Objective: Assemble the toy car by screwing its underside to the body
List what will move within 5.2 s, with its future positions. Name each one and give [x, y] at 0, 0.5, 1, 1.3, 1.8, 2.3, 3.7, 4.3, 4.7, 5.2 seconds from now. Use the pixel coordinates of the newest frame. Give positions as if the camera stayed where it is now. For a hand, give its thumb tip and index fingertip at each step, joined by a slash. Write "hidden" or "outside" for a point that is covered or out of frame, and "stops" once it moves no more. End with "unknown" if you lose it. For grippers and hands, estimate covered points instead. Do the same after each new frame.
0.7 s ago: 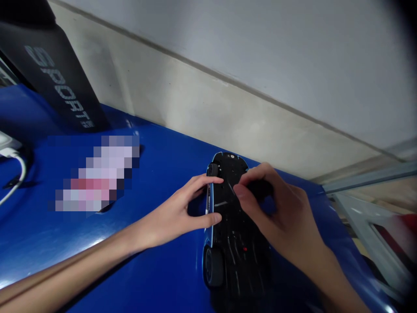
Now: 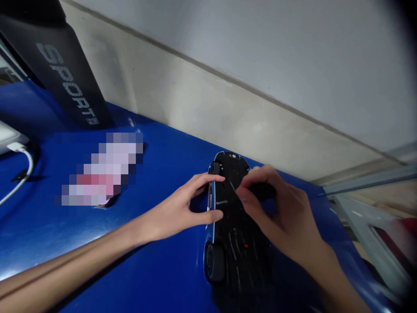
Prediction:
black-handled screwdriver: [248, 195] [243, 193] [241, 192] [241, 196] [239, 198] [239, 200] [244, 201] [244, 201] [244, 199] [246, 202]
right hand: [240, 193]/[243, 191] [241, 189]/[245, 180] [241, 187]/[237, 184] [237, 192]/[237, 188] [242, 194]/[239, 188] [234, 195]/[235, 192] [246, 193]/[246, 189] [244, 197]/[243, 188] [247, 196]/[247, 187] [249, 199]/[244, 189]

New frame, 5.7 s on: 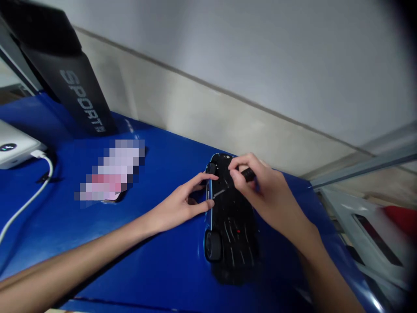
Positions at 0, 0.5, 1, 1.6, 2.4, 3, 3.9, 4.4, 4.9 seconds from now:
blue toy car with black underside: [231, 214] [241, 221] [240, 222] [238, 222] [236, 220] [237, 223] [234, 217] [230, 214] [229, 204]
black-handled screwdriver: [236, 183] [249, 179] [256, 186] [253, 178] [251, 186] [250, 187] [244, 181] [238, 174] [228, 177]
left hand: [217, 201]/[221, 180] [220, 212]/[221, 204] [214, 205]/[212, 197] [212, 200]/[210, 200] [210, 201]/[208, 191] [217, 197]/[209, 205] [207, 190]/[211, 197] [207, 174]/[200, 179] [204, 182]/[199, 187]
right hand: [238, 171]/[235, 170] [270, 176]/[258, 174] [277, 179]/[266, 179] [277, 173]/[265, 172] [273, 179]/[262, 177] [272, 179]/[261, 175] [260, 171]/[252, 168] [255, 166]/[247, 164] [234, 164]/[232, 172]

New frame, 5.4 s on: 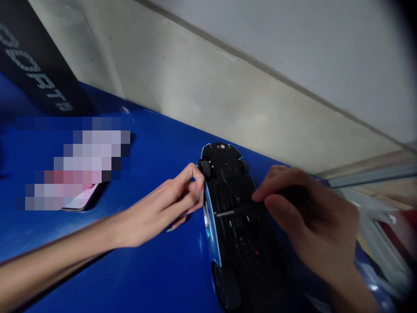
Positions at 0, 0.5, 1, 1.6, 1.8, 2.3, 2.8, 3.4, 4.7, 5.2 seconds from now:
blue toy car with black underside: [241, 226] [241, 228] [238, 232] [236, 232] [235, 233] [235, 232] [239, 234] stops
black-handled screwdriver: [255, 204] [256, 207] [245, 205] [244, 203] [241, 203] [241, 204] [248, 202] [249, 200] [242, 201] [246, 201]
left hand: [203, 189]/[198, 201] [216, 202]/[223, 193] [217, 203]/[225, 194] [215, 203]/[225, 194] [215, 203]/[225, 194] [215, 203]/[225, 195] [217, 204]/[225, 193] [215, 206]/[225, 192] [211, 200]/[224, 192] [209, 200]/[225, 192]
right hand: [259, 196]/[260, 200] [259, 204]/[257, 193] [241, 201]/[241, 198] [238, 192]/[236, 184] [234, 194]/[233, 184] [241, 199]/[231, 190] [242, 197]/[240, 184] [246, 196]/[242, 189] [241, 191]/[234, 186] [247, 193]/[239, 189]

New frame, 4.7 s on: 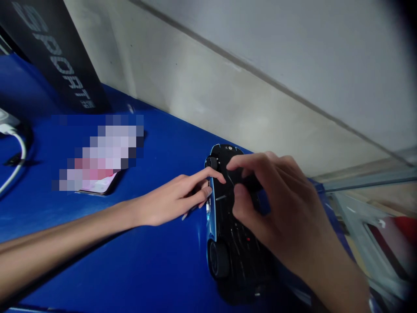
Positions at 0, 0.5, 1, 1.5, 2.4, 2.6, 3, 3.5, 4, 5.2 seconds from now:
right hand: [241, 181]/[235, 177] [245, 183]/[239, 179] [243, 185]/[242, 181] [243, 180]/[245, 179] [244, 182]/[244, 184] [243, 182]/[242, 182] [245, 186]/[240, 178] [244, 185]/[235, 181] [244, 186]/[239, 177] [248, 187]/[241, 185]

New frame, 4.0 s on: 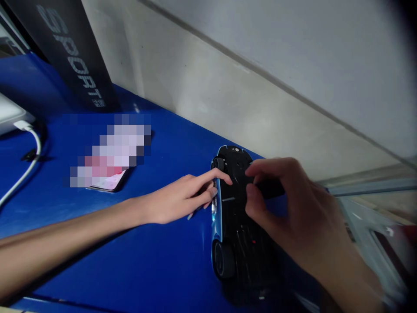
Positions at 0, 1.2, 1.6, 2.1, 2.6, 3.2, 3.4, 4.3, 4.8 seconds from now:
blue toy car with black underside: [244, 222] [244, 221] [244, 221] [244, 221] [247, 222] [253, 231] [253, 237] [254, 241] [253, 240]
black-handled screwdriver: [254, 192] [254, 192] [256, 193] [257, 196] [259, 190] [272, 184] [281, 190] [278, 197] [278, 200]
left hand: [216, 192]/[233, 186] [216, 191]/[232, 186] [215, 191]/[232, 186] [216, 192]/[232, 186] [223, 190]/[232, 183] [227, 228]/[227, 210] [218, 221]/[218, 209] [229, 216]/[223, 211] [222, 218]/[220, 207]
right hand: [253, 187]/[249, 178] [258, 188]/[251, 186] [257, 188]/[253, 180] [255, 193]/[248, 185] [256, 180]/[254, 174] [296, 184]/[282, 179] [311, 189]/[290, 181] [306, 197]/[290, 189] [306, 198]/[289, 192]

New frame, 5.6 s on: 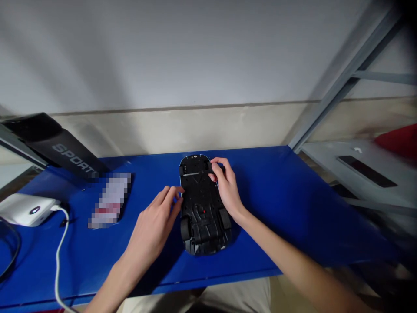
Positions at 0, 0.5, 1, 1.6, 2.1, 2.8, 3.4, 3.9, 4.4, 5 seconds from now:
right hand: [215, 164]/[212, 165] [214, 165]/[212, 165] [213, 165]/[210, 165] [217, 158]/[214, 158] [218, 161]/[216, 162] [217, 162]/[215, 163] [212, 162]/[209, 162] [213, 163]/[210, 164] [211, 163]/[210, 164] [209, 157]/[207, 158]

